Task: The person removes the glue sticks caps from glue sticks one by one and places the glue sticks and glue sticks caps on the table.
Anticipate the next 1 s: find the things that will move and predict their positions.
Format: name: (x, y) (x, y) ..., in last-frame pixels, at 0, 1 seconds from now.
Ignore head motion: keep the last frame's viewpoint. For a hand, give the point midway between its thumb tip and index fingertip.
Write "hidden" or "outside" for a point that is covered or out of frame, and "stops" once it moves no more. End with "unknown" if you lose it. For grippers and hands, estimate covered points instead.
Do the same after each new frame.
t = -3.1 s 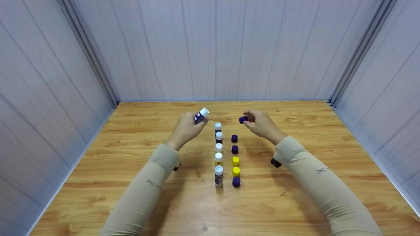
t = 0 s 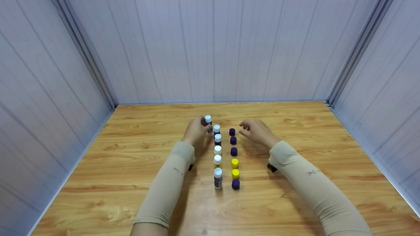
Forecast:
right hand: (237, 127) (254, 133)

